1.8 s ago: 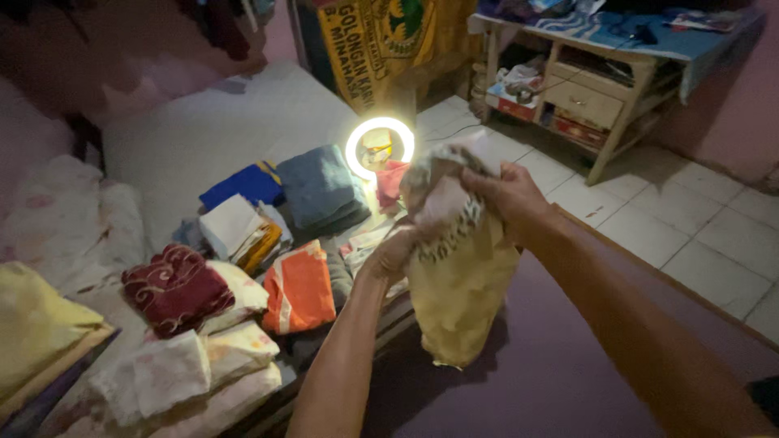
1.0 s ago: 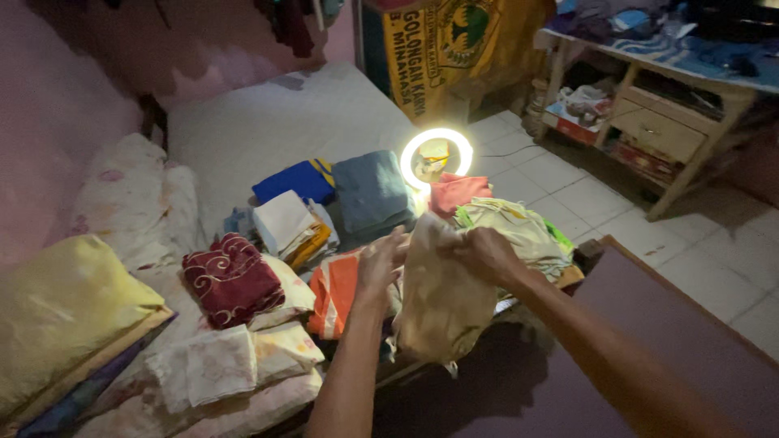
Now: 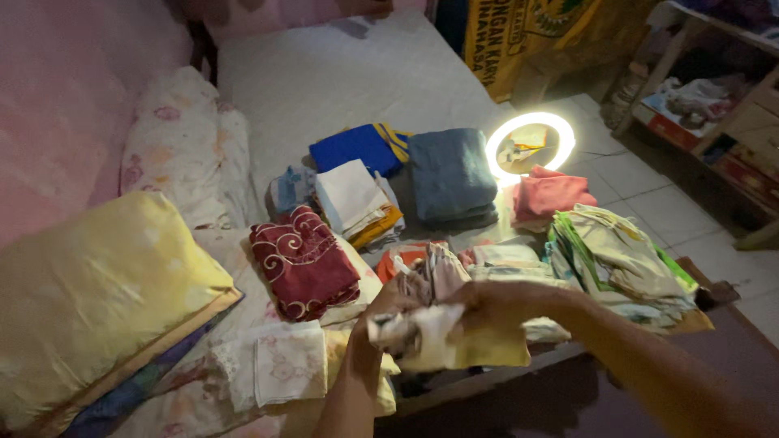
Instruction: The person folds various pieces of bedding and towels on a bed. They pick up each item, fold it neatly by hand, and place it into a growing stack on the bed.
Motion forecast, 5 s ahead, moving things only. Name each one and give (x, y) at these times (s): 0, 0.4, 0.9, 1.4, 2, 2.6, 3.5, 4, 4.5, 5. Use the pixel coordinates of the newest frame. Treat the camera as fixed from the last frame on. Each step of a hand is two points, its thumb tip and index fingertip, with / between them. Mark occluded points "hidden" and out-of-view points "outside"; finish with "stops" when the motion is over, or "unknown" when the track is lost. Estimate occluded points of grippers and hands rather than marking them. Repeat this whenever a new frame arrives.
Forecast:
small cream patterned pillowcase: (438, 319) (432, 219) (418, 261) (421, 275) (411, 275) (421, 284) (416, 288) stops
cream zebra-striped pillowcase: (517, 274) (517, 274) (517, 274) (517, 274) (517, 274) (525, 290) (567, 283) (635, 335) (747, 398) outside
left hand: (420, 285)/(431, 275) (387, 210)/(401, 210) (370, 249)/(370, 258) (410, 267)/(403, 263) (439, 290)/(417, 265) (444, 294)/(425, 268) (560, 307)/(518, 249) (523, 261)/(522, 256) (589, 281)/(586, 282) (681, 297)/(698, 273)
right hand: (459, 336)/(446, 328) (441, 201)/(426, 192) (424, 243)/(424, 243) (434, 301)/(432, 305) (499, 310)/(497, 306) (534, 353)/(517, 340) (549, 246)/(541, 245) (646, 251)/(631, 262) (765, 334)/(745, 319) outside/(767, 336)

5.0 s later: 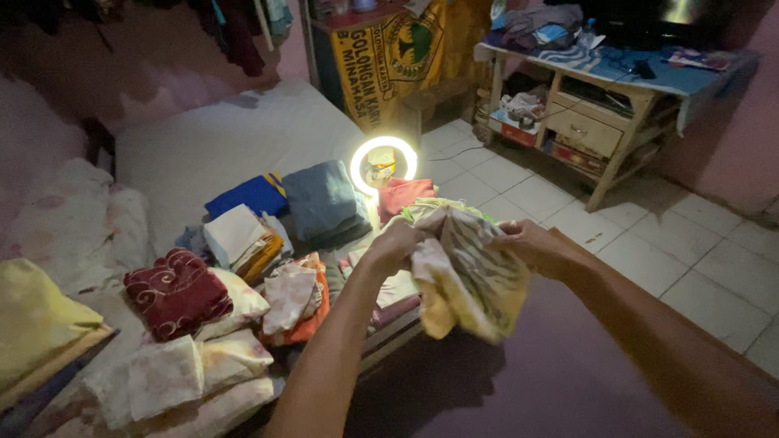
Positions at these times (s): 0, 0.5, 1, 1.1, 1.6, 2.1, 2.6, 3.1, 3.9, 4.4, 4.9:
cream zebra-striped pillowcase: (466, 270) (451, 276) (477, 278) (474, 270) (437, 276) (441, 266) (426, 257) (440, 205) (453, 269) (447, 267) (413, 292)
left hand: (430, 235)/(440, 217) (427, 233)/(426, 214) (460, 247)/(457, 232) (443, 242)/(444, 237) (435, 216)/(446, 210) (371, 207)/(378, 206) (384, 260)/(396, 249) (430, 247)/(426, 231) (429, 261)/(455, 231) (410, 238)/(427, 225) (415, 238)/(442, 227)
right hand: (488, 249)/(487, 246) (483, 239)/(476, 244) (478, 215)/(464, 218) (476, 223)/(465, 224) (463, 265)/(455, 251) (465, 257)/(463, 258) (475, 214)/(459, 212) (464, 206)/(447, 201) (467, 213)/(452, 208) (448, 220)/(434, 225) (455, 281)/(432, 275)

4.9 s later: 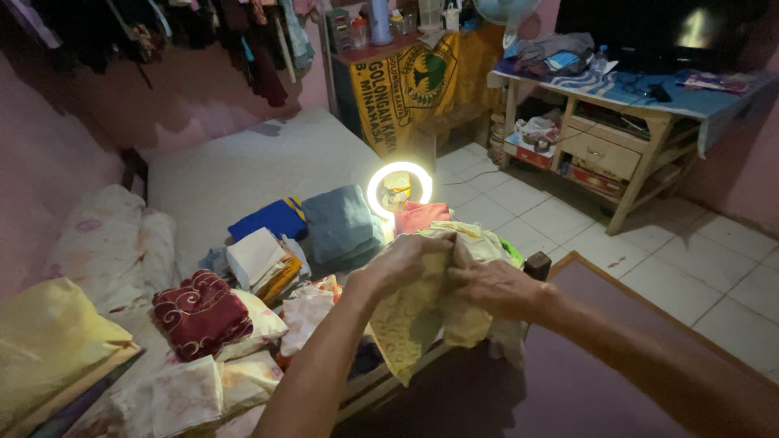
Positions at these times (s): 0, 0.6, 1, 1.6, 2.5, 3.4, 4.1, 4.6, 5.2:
cream zebra-striped pillowcase: (426, 310) (445, 285) (457, 285) (464, 251) (436, 268) (306, 294) (328, 313) (312, 315) (306, 318)
left hand: (430, 257)/(456, 247) (406, 262)/(413, 263) (445, 252)/(454, 253) (435, 258)/(440, 243) (384, 275)/(390, 256) (297, 298)/(279, 276) (326, 357)/(326, 361) (344, 338)/(324, 310) (289, 333)/(285, 332)
right hand: (470, 301)/(447, 295) (469, 242)/(476, 229) (466, 233)/(476, 236) (444, 289)/(438, 270) (495, 250)/(477, 258) (333, 286)/(334, 287) (343, 325)/(353, 295) (339, 331)/(331, 301) (340, 310)/(342, 312)

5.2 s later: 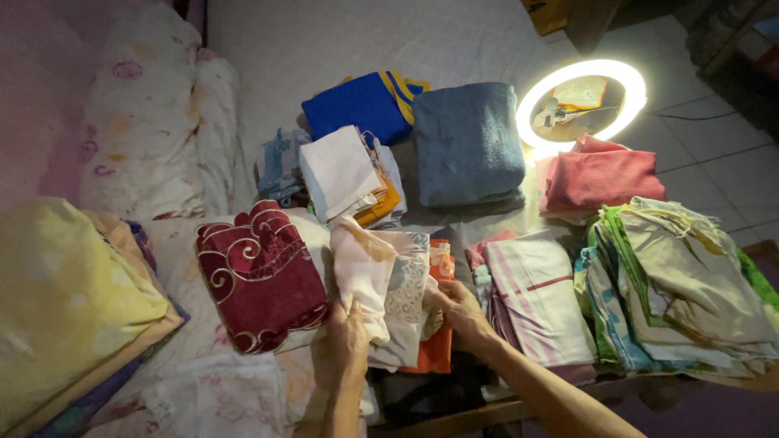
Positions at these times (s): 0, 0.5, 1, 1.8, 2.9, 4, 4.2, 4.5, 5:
cream zebra-striped pillowcase: (383, 290) (408, 287) (407, 285) (413, 296) (410, 305) stops
white, yellow and brown patterned cloth: (540, 299) (540, 299) (540, 299) (541, 296) (541, 302) outside outside outside outside
left hand: (358, 304)/(352, 294) (425, 314)/(413, 278) (439, 329)/(414, 282) (444, 342)/(412, 280) (488, 322)/(476, 295) outside outside outside outside
right hand: (432, 294)/(431, 291) (442, 302)/(448, 299) (419, 299)/(412, 270) (529, 341)/(528, 304) (550, 346)/(541, 329) outside outside outside outside

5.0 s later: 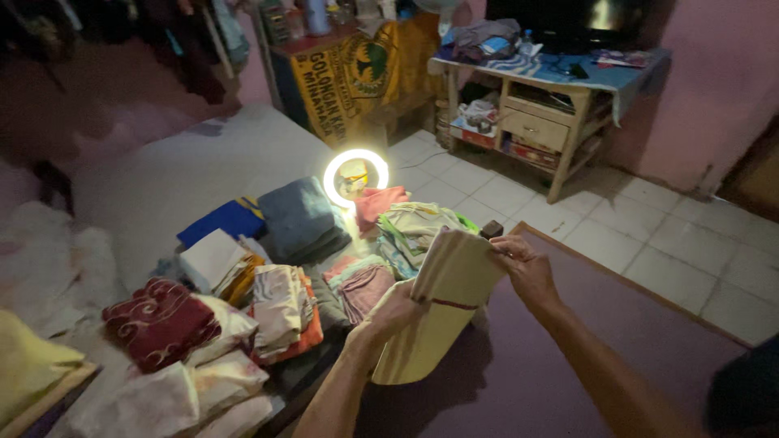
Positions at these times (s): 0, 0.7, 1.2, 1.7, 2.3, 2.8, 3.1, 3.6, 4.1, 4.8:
white, yellow and brown patterned cloth: (441, 304) (448, 327) (465, 331) (412, 342) (443, 322) (400, 303) (395, 315) (409, 313) (396, 319) (423, 324)
left hand: (428, 305)/(435, 291) (428, 320)/(431, 313) (398, 250)/(412, 259) (401, 302)/(414, 271) (380, 249)/(403, 224) (288, 245)/(288, 225) (277, 259)/(278, 246) (326, 247)/(343, 243) (357, 242)/(377, 235) (407, 290)/(411, 275)
right hand: (494, 253)/(489, 250) (461, 249)/(454, 256) (439, 273)/(428, 277) (460, 273)/(452, 276) (467, 305)/(461, 298) (454, 308)/(450, 316) (454, 290)/(450, 300) (472, 337)/(455, 333) (418, 288)/(405, 296) (407, 275)/(390, 274)

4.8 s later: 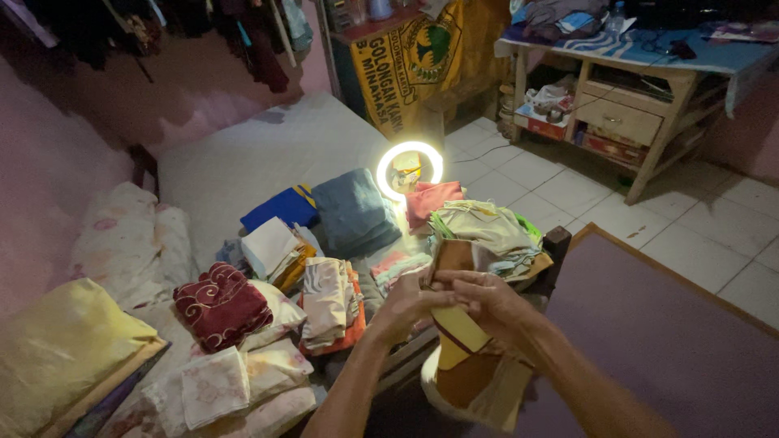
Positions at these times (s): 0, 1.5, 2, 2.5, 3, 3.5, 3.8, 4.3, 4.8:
white, yellow and brown patterned cloth: (469, 341) (466, 361) (491, 355) (498, 357) (503, 311) (506, 403) (499, 392) (540, 414) (599, 364)
left hand: (453, 300)/(458, 284) (478, 319)/(476, 292) (480, 309)/(490, 293) (486, 297)/(499, 299) (453, 233)/(431, 215) (529, 335)/(518, 324) (509, 328)/(502, 332) (525, 333)/(536, 337) (464, 317)/(463, 307)
right hand: (454, 283)/(436, 279) (462, 287)/(455, 290) (479, 289)/(472, 291) (495, 285)/(486, 290) (502, 334)/(495, 339) (511, 302)/(506, 304) (512, 323)/(503, 317) (545, 346)/(534, 327) (749, 415)/(727, 393)

